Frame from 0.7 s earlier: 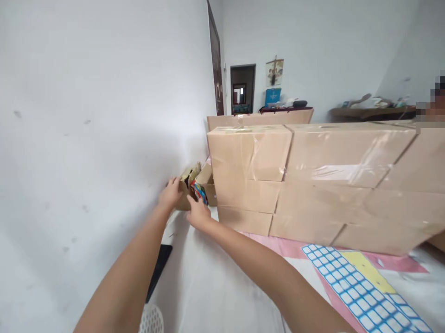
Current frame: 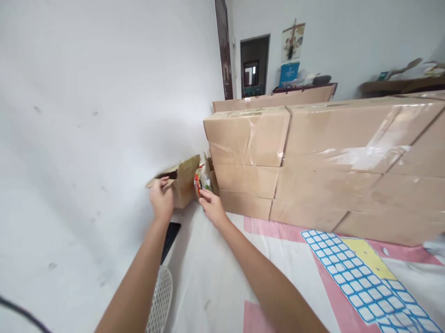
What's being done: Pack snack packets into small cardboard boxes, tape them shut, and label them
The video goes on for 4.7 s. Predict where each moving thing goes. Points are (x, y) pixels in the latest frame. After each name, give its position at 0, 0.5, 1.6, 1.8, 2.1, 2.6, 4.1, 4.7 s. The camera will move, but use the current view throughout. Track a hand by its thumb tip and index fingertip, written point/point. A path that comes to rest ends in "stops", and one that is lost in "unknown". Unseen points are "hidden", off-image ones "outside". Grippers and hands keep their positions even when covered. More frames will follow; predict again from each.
small cardboard box with shiny taped flaps: (177, 182) (192, 310) outside outside outside outside outside outside
red and clear snack packet: (202, 179) (339, 266) outside outside outside outside outside outside
left hand: (171, 185)/(170, 184) outside unknown
right hand: (200, 198)/(198, 189) outside unknown

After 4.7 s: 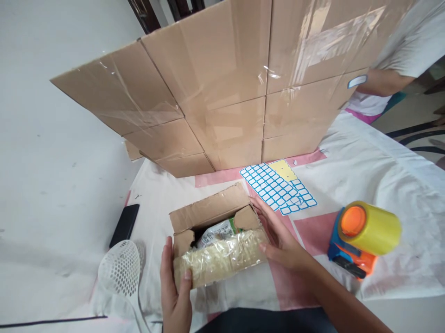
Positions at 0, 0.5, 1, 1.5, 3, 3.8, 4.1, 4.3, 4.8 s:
small cardboard box with shiny taped flaps: (217, 242) (221, 243) (221, 244) (221, 249) (226, 261) (219, 265) stops
orange and blue tape dispenser with yellow roll: (363, 239) (363, 239) (363, 239) (363, 239) hidden (322, 283) (321, 275) (327, 272) (333, 286)
left hand: (186, 265)/(166, 244) (200, 271)/(212, 247) (224, 270)/(224, 243) (227, 263)/(226, 238) (225, 274)/(221, 249) (321, 314)/(320, 320) outside outside outside
right hand: (260, 248)/(255, 200) (258, 240)/(243, 224) (259, 238)/(243, 223) (264, 238)/(242, 224) unknown

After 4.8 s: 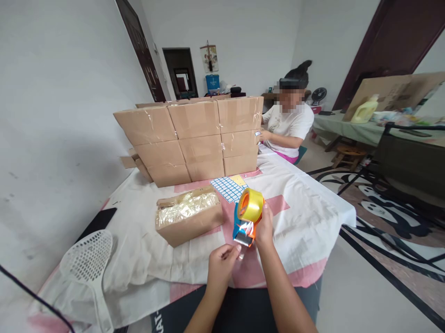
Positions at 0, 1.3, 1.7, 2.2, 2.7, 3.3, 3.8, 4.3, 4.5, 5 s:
orange and blue tape dispenser with yellow roll: (248, 216) (233, 214) (234, 217) (236, 218) (236, 217) (237, 217) (245, 215) (262, 204) (263, 208) (266, 207)
strip of clear tape: (241, 253) hidden hidden hidden hidden (230, 234) (231, 240) (219, 232) (213, 236) (207, 239)
left hand: (239, 245)/(239, 259) (227, 217)/(223, 234) (231, 217)/(229, 228) (233, 218)/(231, 228) (233, 220)/(228, 233) (229, 219)/(225, 236) (228, 221)/(228, 236) (210, 224)/(219, 225) (202, 227)/(213, 226) (198, 229)/(212, 233)
right hand: (261, 203)/(256, 199) (242, 208)/(238, 211) (246, 209)/(238, 213) (249, 210)/(237, 212) (248, 209)/(239, 213) (251, 210)/(241, 214) (258, 208)/(246, 212) (262, 203)/(264, 197) (268, 201)/(279, 195) (204, 231)/(202, 236)

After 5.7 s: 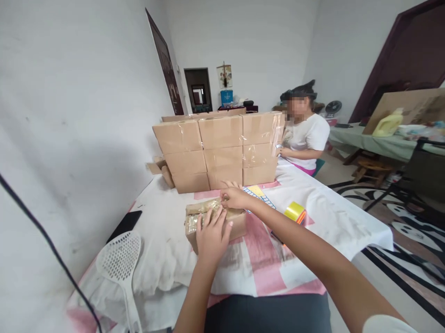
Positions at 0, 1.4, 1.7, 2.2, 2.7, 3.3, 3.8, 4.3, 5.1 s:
small white and blue label sticker: hidden hidden (268, 196) (262, 208) (269, 217) (273, 222) (274, 223) (304, 239) (300, 265)
left hand: (229, 223)/(228, 212) (229, 225)/(227, 214) (233, 215)/(232, 213) (257, 217)/(260, 209) (266, 218)/(270, 223) (271, 220)/(272, 227) (268, 218)/(268, 223) (275, 207)/(276, 212) (288, 233)/(285, 231)
right hand: (223, 203)/(220, 195) (257, 199)/(259, 196) (263, 193)/(264, 195) (266, 208)/(268, 213) (272, 218)/(274, 223) (275, 226)/(275, 230) (278, 227)/(280, 234) (305, 243)/(305, 250) (304, 271)/(306, 278)

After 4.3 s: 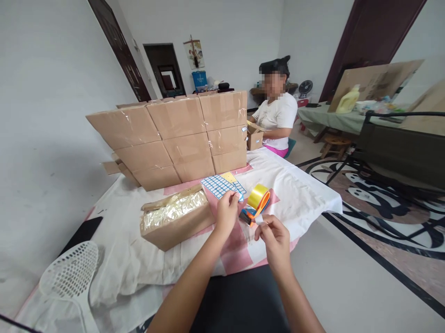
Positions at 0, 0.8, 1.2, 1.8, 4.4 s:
small white and blue label sticker: (259, 219) (256, 243) (236, 253) (227, 225) hidden
left hand: (237, 192)/(239, 196) (246, 215)/(246, 213) (233, 253)/(234, 252) (168, 228)/(165, 226) (218, 167)/(222, 171)
right hand: (260, 222)/(260, 229) (260, 248)/(260, 255) (241, 259)/(242, 265) (227, 226)/(226, 232) (265, 173)/(266, 164)

